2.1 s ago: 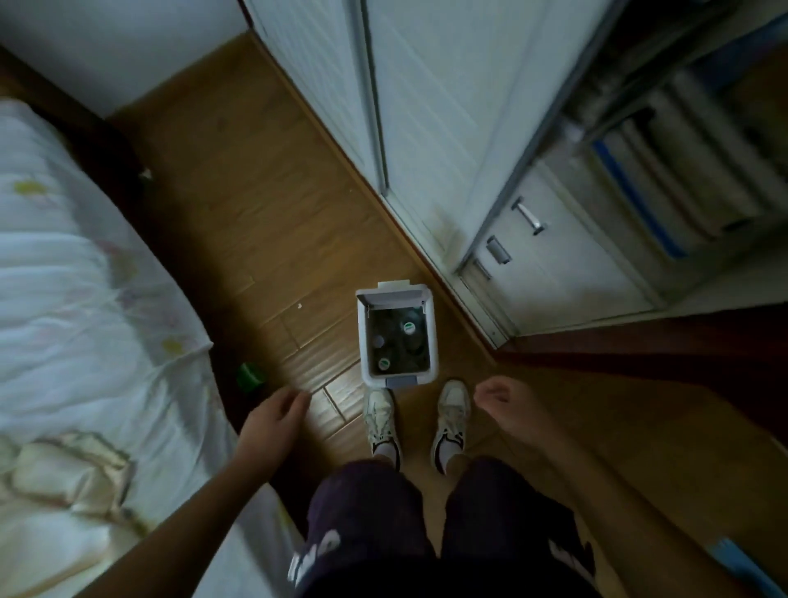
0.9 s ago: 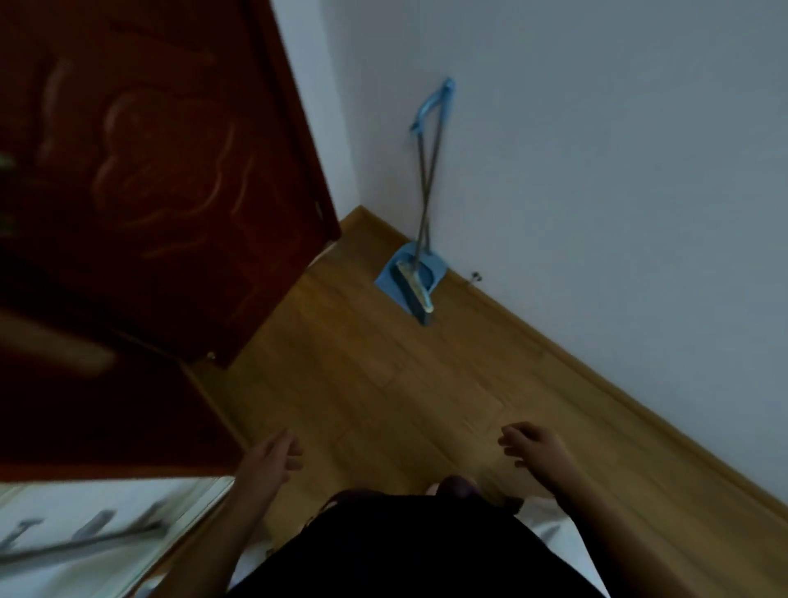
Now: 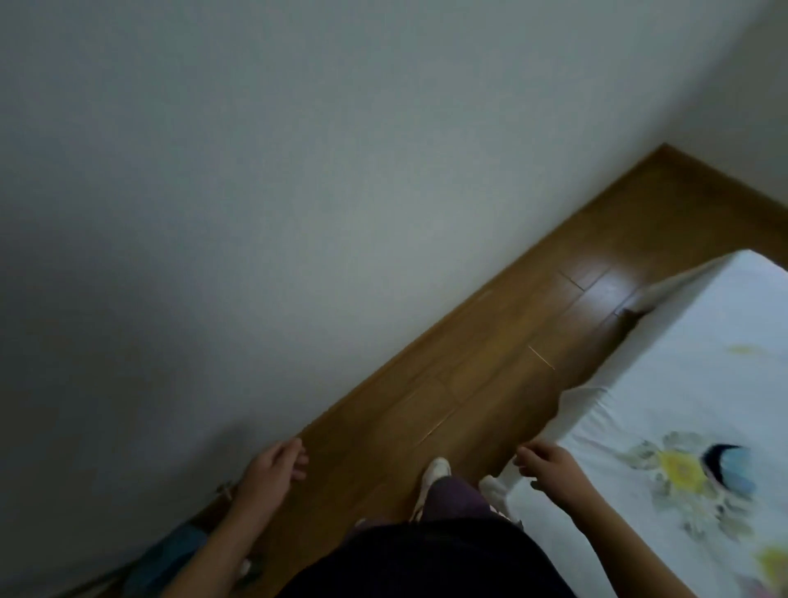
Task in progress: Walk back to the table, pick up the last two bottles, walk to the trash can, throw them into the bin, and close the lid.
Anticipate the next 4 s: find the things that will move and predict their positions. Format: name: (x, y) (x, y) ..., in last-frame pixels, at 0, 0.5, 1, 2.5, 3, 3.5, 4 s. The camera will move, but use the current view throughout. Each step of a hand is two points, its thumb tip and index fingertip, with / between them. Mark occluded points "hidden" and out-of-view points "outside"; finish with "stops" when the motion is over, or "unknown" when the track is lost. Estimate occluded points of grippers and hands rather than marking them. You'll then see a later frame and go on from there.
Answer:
left hand: (294, 443)/(305, 455) (377, 320)/(380, 334) (489, 225)/(486, 236) (707, 104)/(703, 113) (778, 81)/(777, 86) outside outside
right hand: (519, 451)/(514, 455) (572, 338)/(566, 344) (628, 275)/(620, 281) outside outside outside outside

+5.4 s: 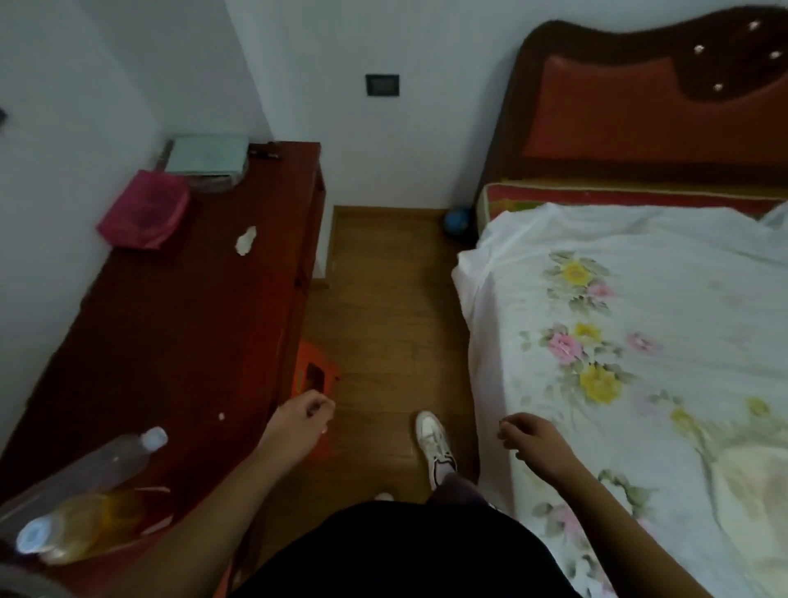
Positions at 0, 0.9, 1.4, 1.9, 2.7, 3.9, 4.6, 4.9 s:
amber tea bottle with white cap: (92, 524) (92, 524) (104, 517) (97, 444) (178, 339) outside outside outside
clear empty bottle with white cap: (81, 481) (81, 481) (81, 481) (81, 481) (116, 411) outside outside outside
left hand: (331, 401)/(337, 413) outside outside (39, 549)/(24, 550) (110, 430)/(69, 417) outside outside outside
right hand: (502, 428)/(499, 435) (220, 435)/(213, 429) (102, 549)/(73, 486) (70, 468)/(71, 434) (157, 348)/(155, 324) outside outside outside

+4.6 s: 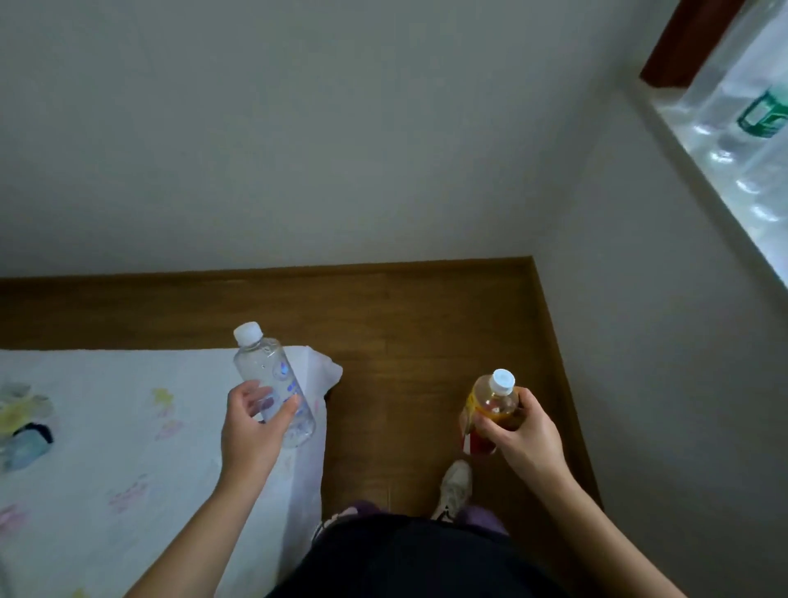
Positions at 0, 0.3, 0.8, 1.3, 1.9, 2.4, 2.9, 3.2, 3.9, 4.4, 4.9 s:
amber tea bottle with white cap: (488, 412) (453, 331) (428, 251) (373, 182) (205, 173) (110, 169) outside outside outside outside outside
clear empty bottle with white cap: (275, 386) (269, 370) (264, 276) (219, 206) (137, 270) (0, 253) outside outside outside outside outside
left hand: (297, 398)/(263, 383) (291, 373)/(257, 368) (284, 276)/(258, 277) (237, 208)/(212, 209) (152, 259)/(133, 286) (17, 244)/outside outside outside outside outside outside
right hand: (470, 420)/(493, 392) (440, 339)/(456, 316) (416, 254)/(431, 236) (361, 184)/(372, 174) (196, 170)/(196, 169) (99, 170)/(101, 165) outside outside outside outside outside

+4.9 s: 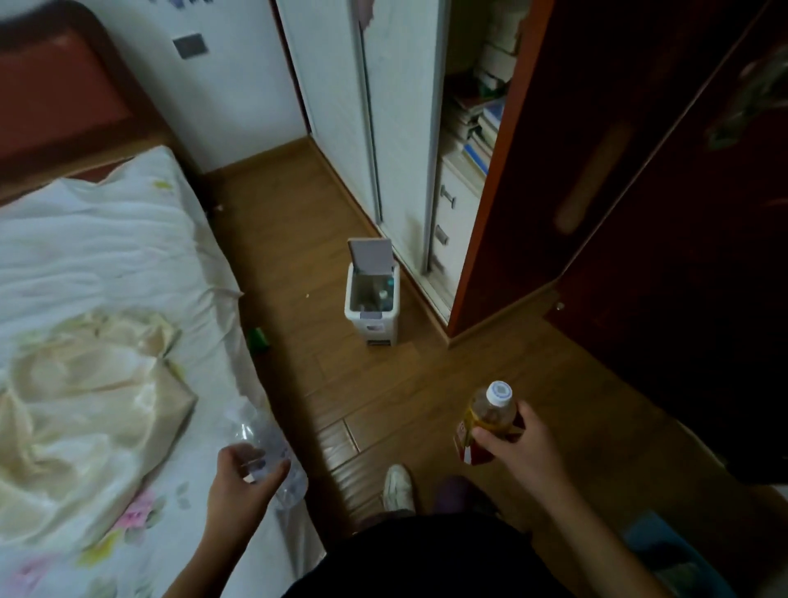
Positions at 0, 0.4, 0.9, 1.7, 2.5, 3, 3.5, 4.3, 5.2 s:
amber tea bottle with white cap: (486, 423) (486, 320) (396, 216) (380, 260) (377, 272) (369, 268) (377, 272) (374, 282) (374, 286)
clear empty bottle with white cap: (266, 454) (320, 278) (292, 211) (353, 256) stops
left hand: (288, 465)/(257, 459) (339, 308)/(311, 289) (311, 241)/(284, 247) (366, 276)/(354, 270) (337, 298)/(336, 301) (333, 312)/(331, 317) (329, 302)/(329, 304) stops
right hand: (470, 433)/(490, 407) (472, 329)/(493, 312) (390, 229)/(396, 214) (374, 267)/(383, 262) (371, 279)/(379, 272) (363, 272)/(373, 266) (372, 280)/(381, 271) (367, 291)/(376, 280) (369, 287)/(372, 283)

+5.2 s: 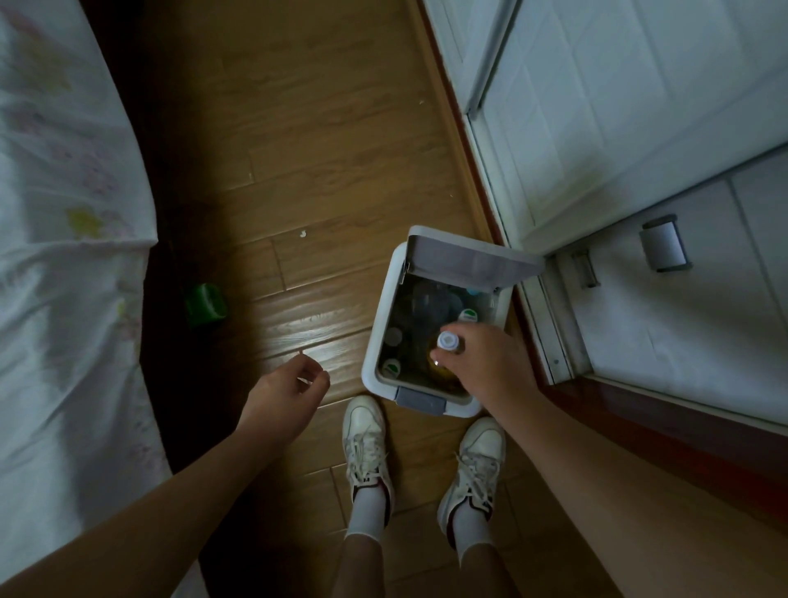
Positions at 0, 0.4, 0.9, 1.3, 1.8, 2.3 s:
amber tea bottle with white cap: (447, 355) (449, 355) (426, 367) (426, 367) hidden hidden
grey trash can lid: (470, 261) (470, 261) (470, 261) (474, 268) (446, 331) (440, 331)
left hand: (326, 373)/(325, 378) (318, 376)/(318, 380) (329, 385)/(326, 389) (315, 411)/(312, 419) (326, 509)/(327, 521) (308, 502)/(312, 513)
right hand: (432, 347)/(440, 328) (448, 345)/(454, 333) (442, 361)/(442, 343) (493, 262)/(495, 221) (439, 411)/(440, 382) (424, 451)/(424, 384)

